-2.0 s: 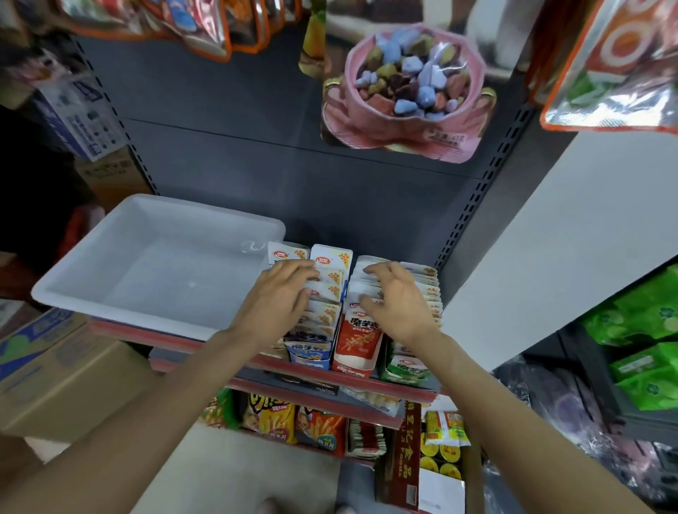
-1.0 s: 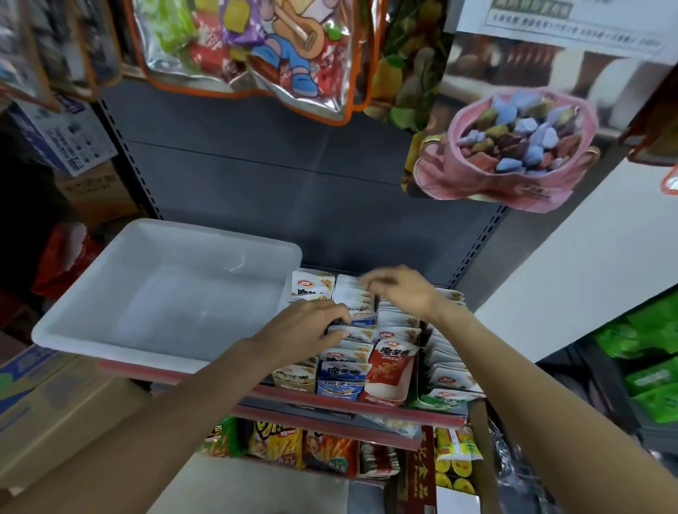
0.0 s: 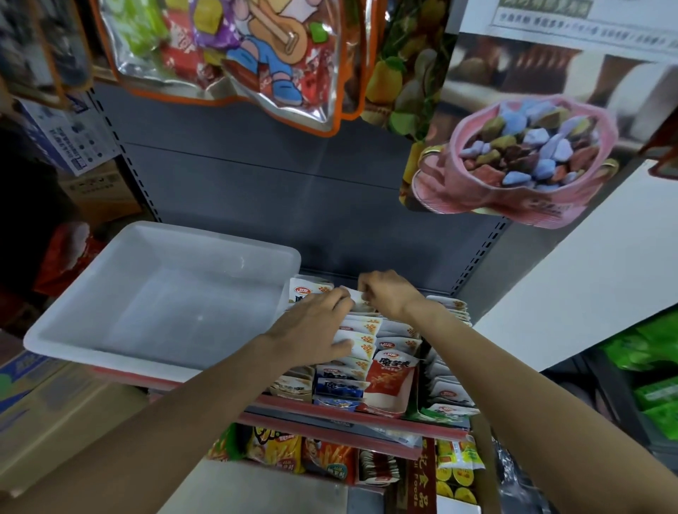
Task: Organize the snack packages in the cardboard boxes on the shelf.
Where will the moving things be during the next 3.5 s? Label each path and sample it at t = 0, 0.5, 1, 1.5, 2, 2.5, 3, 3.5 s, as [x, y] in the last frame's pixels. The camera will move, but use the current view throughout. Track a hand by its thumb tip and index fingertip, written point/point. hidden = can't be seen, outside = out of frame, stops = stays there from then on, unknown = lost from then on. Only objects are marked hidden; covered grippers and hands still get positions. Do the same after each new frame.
left hand: [356, 337]/[357, 301] [360, 339]/[354, 307] [351, 350]/[360, 319] [346, 348]/[367, 330] [349, 347]/[359, 323] [345, 355]/[354, 338] [345, 350]/[357, 328] [346, 353]/[354, 328]
right hand: [371, 293]/[363, 294] [369, 295]/[362, 298] [377, 285]/[363, 284] [352, 318]/[357, 316] [370, 301]/[362, 302] [367, 306]/[366, 301] [374, 319]/[363, 306] [366, 301]/[364, 297]

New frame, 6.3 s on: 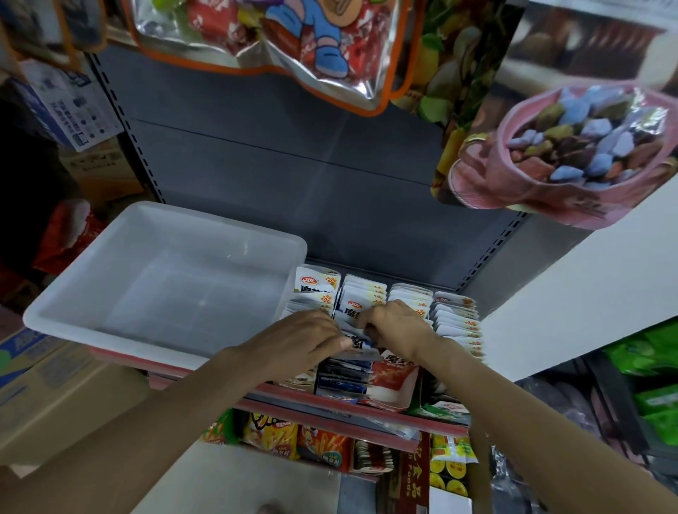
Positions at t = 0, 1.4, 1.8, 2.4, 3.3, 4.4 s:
left hand: [346, 338]/[348, 338] [360, 359]/[348, 340] [354, 357]/[349, 340] [353, 357]/[356, 328] [356, 339]/[356, 324] [354, 344]/[354, 301]
right hand: [369, 324]/[353, 320] [379, 333]/[358, 330] [358, 336]/[357, 324] [360, 335]/[352, 328] [372, 306]/[360, 304] [368, 343]/[364, 295]

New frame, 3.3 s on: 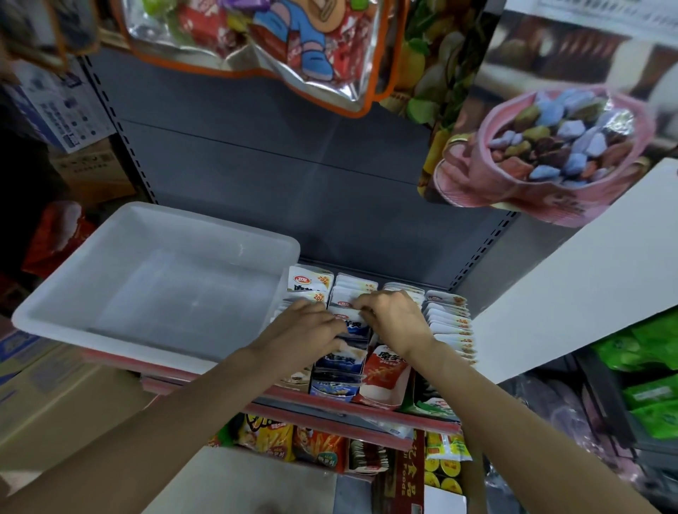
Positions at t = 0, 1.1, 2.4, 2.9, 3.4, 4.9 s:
left hand: [349, 337]/[349, 323] [347, 342]/[347, 300] [359, 317]/[357, 278] [379, 323]/[368, 282] [369, 308]/[368, 275] [315, 404]/[326, 387]
right hand: [365, 305]/[353, 303] [361, 342]/[357, 294] [380, 333]/[376, 287] [378, 317]/[389, 284] [379, 321]/[386, 284] [380, 378]/[362, 325]

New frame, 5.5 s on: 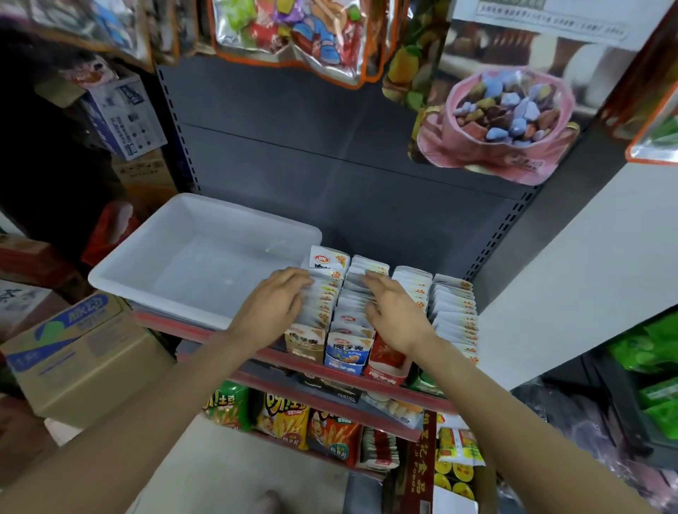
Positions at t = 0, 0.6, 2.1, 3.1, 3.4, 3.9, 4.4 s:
left hand: [299, 291]/[310, 277] [306, 268]/[323, 261] [310, 276]/[316, 266] [301, 270]/[314, 269] [304, 276]/[320, 274] [298, 277]/[316, 275] [301, 275]/[316, 269]
right hand: [369, 298]/[360, 267] [353, 255]/[348, 243] [326, 271]/[324, 279] [337, 253]/[332, 247] [336, 257]/[330, 256] [342, 264]/[335, 261] [345, 260]/[340, 262]

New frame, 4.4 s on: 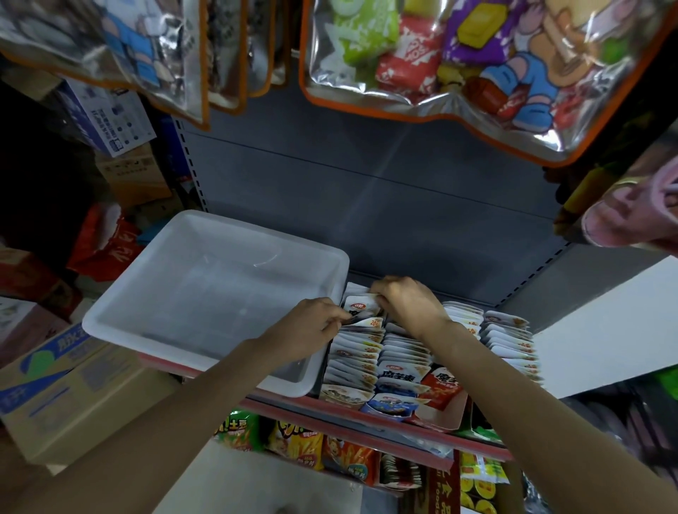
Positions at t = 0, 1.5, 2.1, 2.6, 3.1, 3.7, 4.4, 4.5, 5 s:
left hand: [338, 317]/[353, 307] [355, 314]/[358, 308] [342, 298]/[346, 299] [360, 311]/[364, 278] [355, 383]/[362, 344] [358, 374]/[341, 308] [385, 334]/[387, 296] [386, 335]/[387, 299] [367, 344]/[366, 307]
right hand: [385, 296]/[379, 297] [381, 315]/[374, 307] [389, 318]/[386, 309] [360, 332]/[374, 290] [380, 348]/[367, 315] [365, 369]/[378, 320] [395, 345]/[414, 309] [402, 341]/[416, 308] [409, 355]/[423, 318]

